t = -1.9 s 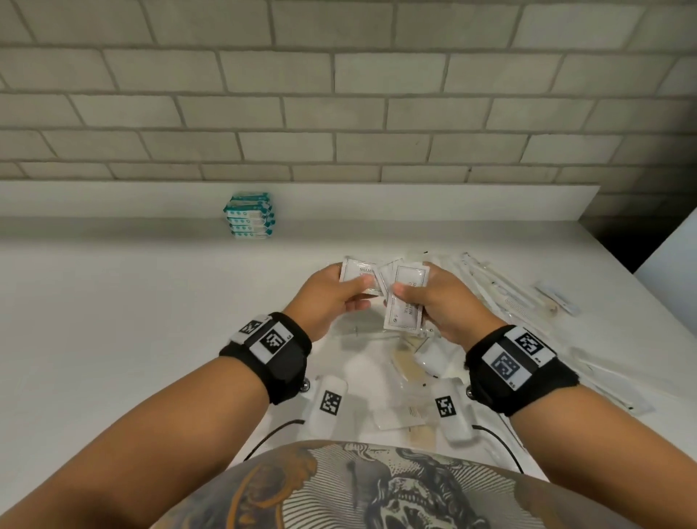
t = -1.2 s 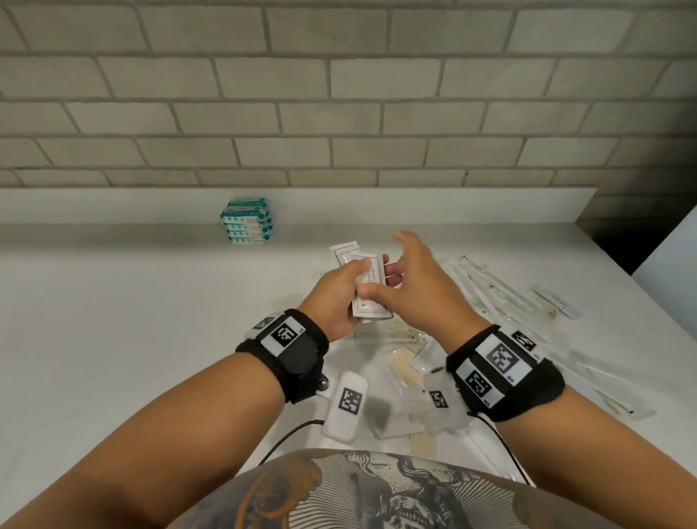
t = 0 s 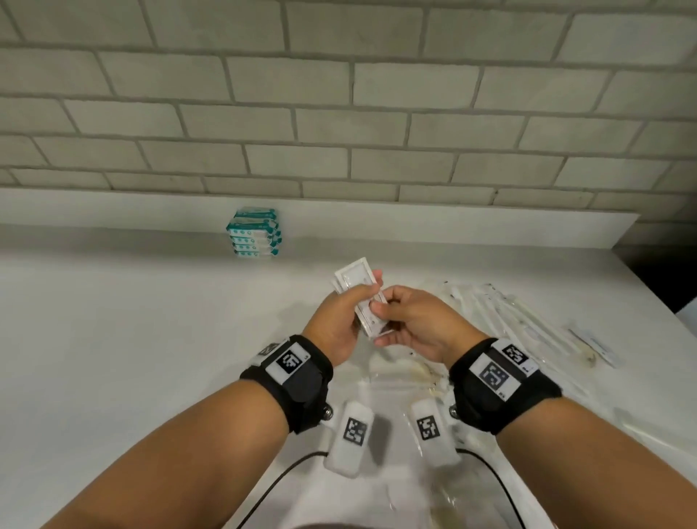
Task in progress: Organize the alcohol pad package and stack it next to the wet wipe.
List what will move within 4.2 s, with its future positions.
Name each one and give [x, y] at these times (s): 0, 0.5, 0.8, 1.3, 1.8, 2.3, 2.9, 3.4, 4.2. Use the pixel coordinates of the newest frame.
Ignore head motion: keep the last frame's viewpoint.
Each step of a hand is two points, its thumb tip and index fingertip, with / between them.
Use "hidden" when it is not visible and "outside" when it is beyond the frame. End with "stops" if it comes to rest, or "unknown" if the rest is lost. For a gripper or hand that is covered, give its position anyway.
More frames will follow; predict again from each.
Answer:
stack of white alcohol pad packets: [363, 294] [336, 264] [340, 263] [340, 263] [334, 252] [319, 241] [314, 239] stops
left hand: [377, 289]/[386, 282] [326, 256]/[312, 246] [336, 274]/[336, 242] [334, 272]/[331, 252] [314, 254]/[312, 240] [296, 237]/[294, 226] [310, 245]/[299, 240] [344, 253]/[330, 232] [451, 376]/[432, 382]
right hand: [368, 307]/[369, 306] [338, 257]/[346, 263] [340, 267]/[349, 259] [354, 270]/[349, 250] [351, 252]/[339, 239] [330, 244]/[319, 237] [332, 243]/[332, 246] [373, 245]/[363, 239] [536, 398]/[529, 408]

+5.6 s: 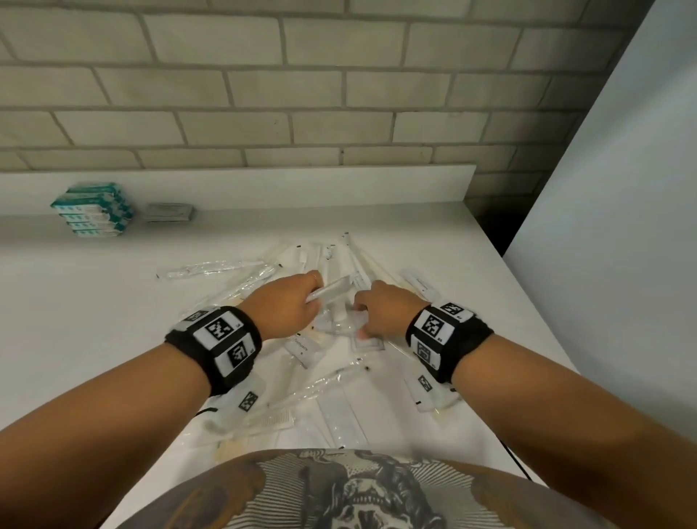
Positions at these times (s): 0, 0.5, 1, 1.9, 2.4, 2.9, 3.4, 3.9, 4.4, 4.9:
stack of white alcohol pad packets: [333, 291] [347, 293] [347, 327] [315, 264] [302, 262] [255, 256] [226, 243] [258, 263] [261, 244] [249, 246]
left hand: [321, 300]/[320, 298] [329, 293]/[340, 293] [340, 343]/[334, 315] [298, 262]/[305, 249] [296, 265]/[300, 245] [237, 252]/[247, 241] [228, 250]/[232, 229] [257, 266]/[264, 247] [236, 239]/[249, 237] [243, 247]/[244, 230]
right hand: [360, 335]/[356, 309] [393, 295]/[381, 297] [386, 294]/[401, 285] [322, 256]/[322, 251] [311, 250]/[311, 246] [281, 260]/[288, 249] [297, 204]/[294, 211] [270, 243]/[282, 229] [256, 256]/[256, 234] [294, 269]/[295, 262]

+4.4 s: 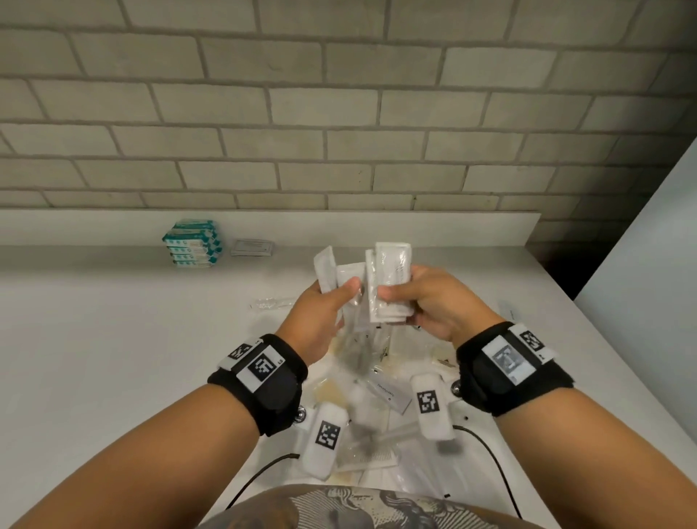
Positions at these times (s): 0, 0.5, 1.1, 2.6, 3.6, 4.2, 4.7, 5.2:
stack of white alcohol pad packets: [376, 284] [361, 285] [411, 290] [370, 308] [360, 316] [287, 302] [229, 330] [223, 322]
left hand: [354, 278]/[361, 277] [359, 286]/[355, 270] [335, 249]/[359, 296] [383, 295]/[392, 284] [377, 311]/[385, 309] [273, 280]/[279, 287] [217, 316]/[211, 305] [211, 333]/[214, 316]
right hand: [376, 294]/[371, 274] [402, 308]/[402, 301] [399, 296]/[408, 275] [359, 316]/[360, 282] [345, 363]/[347, 247] [295, 309]/[297, 311] [243, 325]/[254, 328] [234, 335]/[232, 316]

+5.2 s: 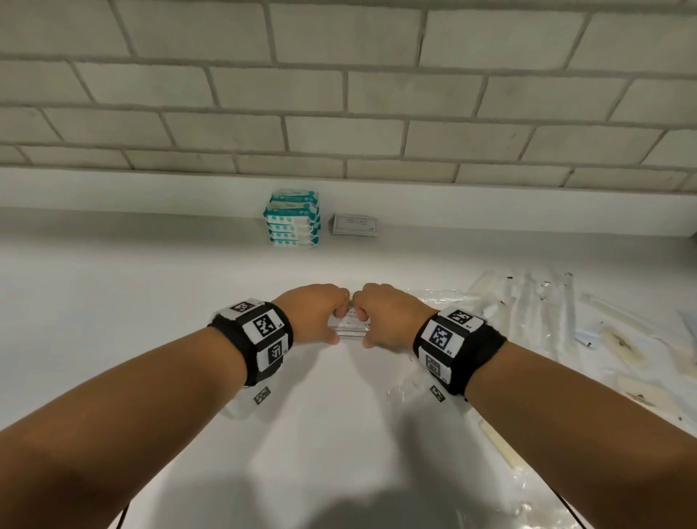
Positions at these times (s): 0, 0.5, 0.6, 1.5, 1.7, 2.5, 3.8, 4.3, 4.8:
stack of white alcohol pad packets: [350, 324] [364, 260] [363, 253] [360, 250] stops
stack of narrow white sachets: hidden hidden hidden hidden hidden hidden [572, 423] [573, 418] [618, 340]
left hand: [338, 337]/[338, 315] [355, 271]/[359, 251] [354, 264]/[358, 240] [353, 264]/[350, 245] [351, 263]/[349, 244] [446, 341]/[450, 301] [582, 438]/[547, 398] [580, 440]/[544, 408] [617, 343]/[603, 332]
right hand: [365, 341]/[362, 318] [375, 274]/[369, 250] [373, 268]/[361, 239] [371, 263]/[369, 244] [372, 262]/[368, 240] [502, 296]/[483, 284] outside/[678, 499] outside/[627, 509] outside/[671, 457]

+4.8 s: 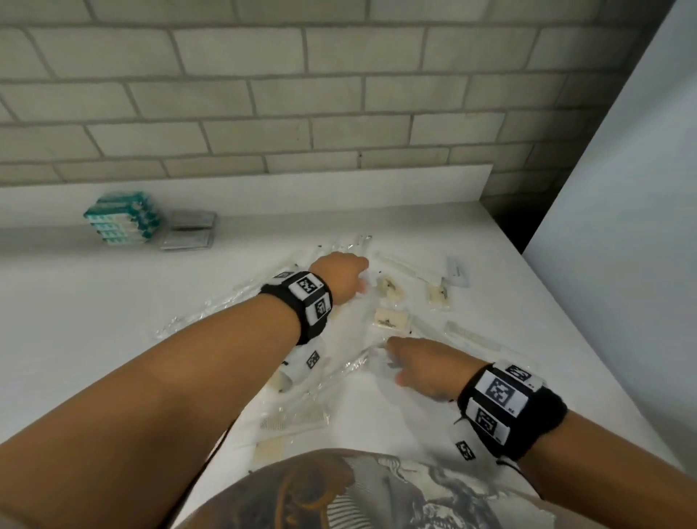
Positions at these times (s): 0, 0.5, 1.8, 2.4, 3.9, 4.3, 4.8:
stack of narrow white sachets: [366, 279] [411, 300] [402, 251] [409, 258] [406, 260] [415, 251] [401, 279]
left hand: [361, 281]/[359, 276] [368, 302]/[372, 286] [416, 247]/[428, 254] [412, 272]/[414, 257] [377, 256]/[383, 240] [376, 313]/[380, 324] [391, 284]/[389, 294]
right hand: [397, 372]/[388, 358] [421, 315]/[423, 310] [429, 271]/[432, 270] [451, 243]/[460, 245] [425, 250]/[421, 242] [416, 263]/[414, 259] [394, 281]/[391, 264]

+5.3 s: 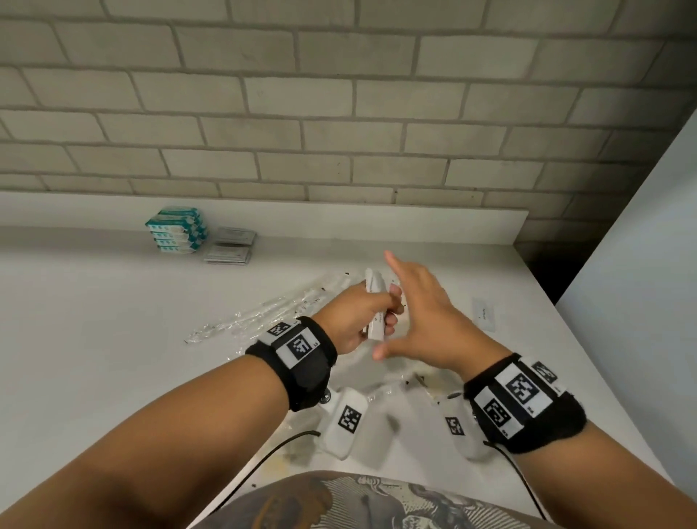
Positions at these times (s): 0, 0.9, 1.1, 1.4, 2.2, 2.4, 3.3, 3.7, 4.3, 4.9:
stack of narrow white sachets: [376, 304] [280, 267] [266, 258] [277, 265] [282, 249] [284, 239] [283, 235] [278, 235] stops
left hand: [396, 304]/[404, 299] [297, 251]/[304, 259] [284, 247]/[285, 256] [270, 264]/[278, 241] [275, 254]/[279, 239] [272, 242]/[275, 231] unknown
right hand: [369, 355]/[386, 251] [288, 282]/[284, 276] [273, 272]/[275, 275] [278, 271]/[288, 274] [291, 255]/[291, 239] [292, 242]/[290, 236] [307, 233]/[306, 233] [297, 233]/[298, 234] [323, 234]/[320, 233] [374, 336]/[360, 337]

